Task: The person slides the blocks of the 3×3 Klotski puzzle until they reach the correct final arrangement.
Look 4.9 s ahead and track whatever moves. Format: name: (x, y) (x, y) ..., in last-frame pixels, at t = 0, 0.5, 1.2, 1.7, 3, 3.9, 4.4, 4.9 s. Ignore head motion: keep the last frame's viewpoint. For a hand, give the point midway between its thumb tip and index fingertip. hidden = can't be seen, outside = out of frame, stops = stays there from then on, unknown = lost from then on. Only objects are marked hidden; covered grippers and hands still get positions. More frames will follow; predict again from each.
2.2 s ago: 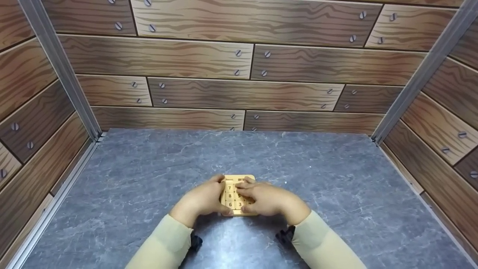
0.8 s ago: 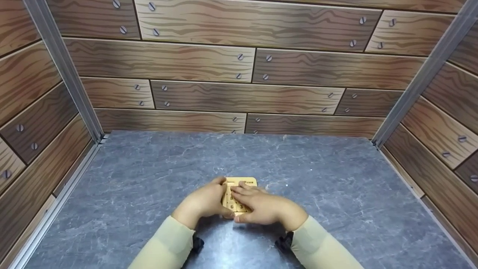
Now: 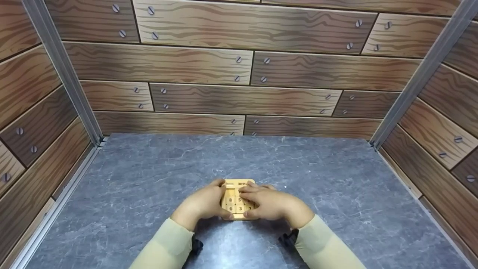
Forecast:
wooden number tile 3: (240, 208) (240, 208) (240, 208) (240, 208) hidden (240, 208) (237, 209) (231, 209)
right hand: (248, 205) (240, 213) (240, 208) (240, 206) (242, 213) (251, 222) (246, 224) (243, 223)

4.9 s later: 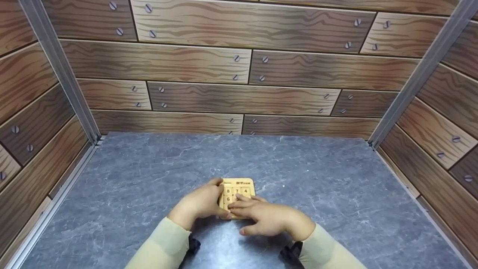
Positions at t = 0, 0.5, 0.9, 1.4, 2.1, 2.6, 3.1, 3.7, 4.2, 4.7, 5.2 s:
wooden number tile 2: hidden (248, 208) (247, 207) (240, 207) stops
right hand: (241, 222) (258, 221) (257, 224) (251, 224) (252, 209) (253, 216) (254, 221) (250, 215) (252, 203) (249, 207) (251, 210)

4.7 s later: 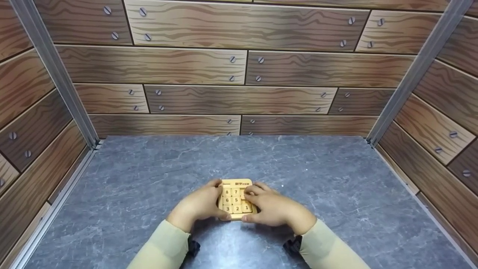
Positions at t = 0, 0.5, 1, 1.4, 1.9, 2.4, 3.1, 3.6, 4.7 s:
wooden number tile 8: (227, 192) (227, 192) (227, 192) (227, 192) (227, 192) (227, 192) (233, 192) (237, 192) hidden
right hand: (249, 207) (250, 211) (244, 205) (246, 204) (250, 202) (240, 200) (240, 202) (244, 202) (237, 205)

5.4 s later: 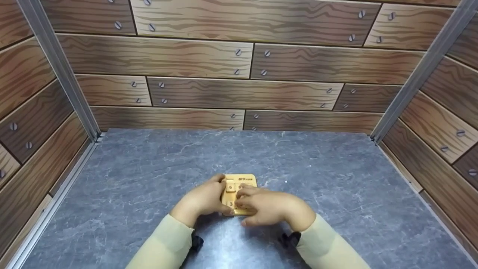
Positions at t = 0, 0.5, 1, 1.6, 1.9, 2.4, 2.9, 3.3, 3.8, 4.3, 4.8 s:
wooden number tile 1: (250, 204) (250, 204) (250, 204) (250, 204) (250, 204) (250, 204) (250, 204) (245, 204) (241, 203) stops
right hand: (244, 215) (243, 217) (245, 208) (251, 220) (248, 221) (247, 221) (264, 219) (256, 223) (253, 221) (259, 209) (259, 215)

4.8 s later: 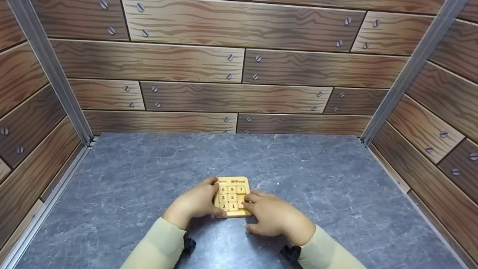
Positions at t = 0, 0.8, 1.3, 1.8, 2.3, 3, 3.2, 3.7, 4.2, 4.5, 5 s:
right hand: (251, 217) (246, 203) (248, 210) (248, 209) (247, 210) (239, 197) (241, 196) (243, 198) (243, 194) (234, 197) (234, 200)

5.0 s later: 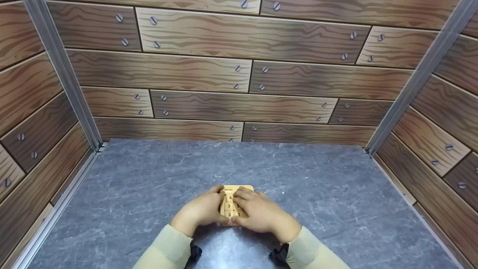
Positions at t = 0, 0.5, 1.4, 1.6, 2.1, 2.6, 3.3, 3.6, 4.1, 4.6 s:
right hand: (239, 208) (241, 209) (235, 218) (236, 217) (237, 213) (237, 220) (238, 233) unknown

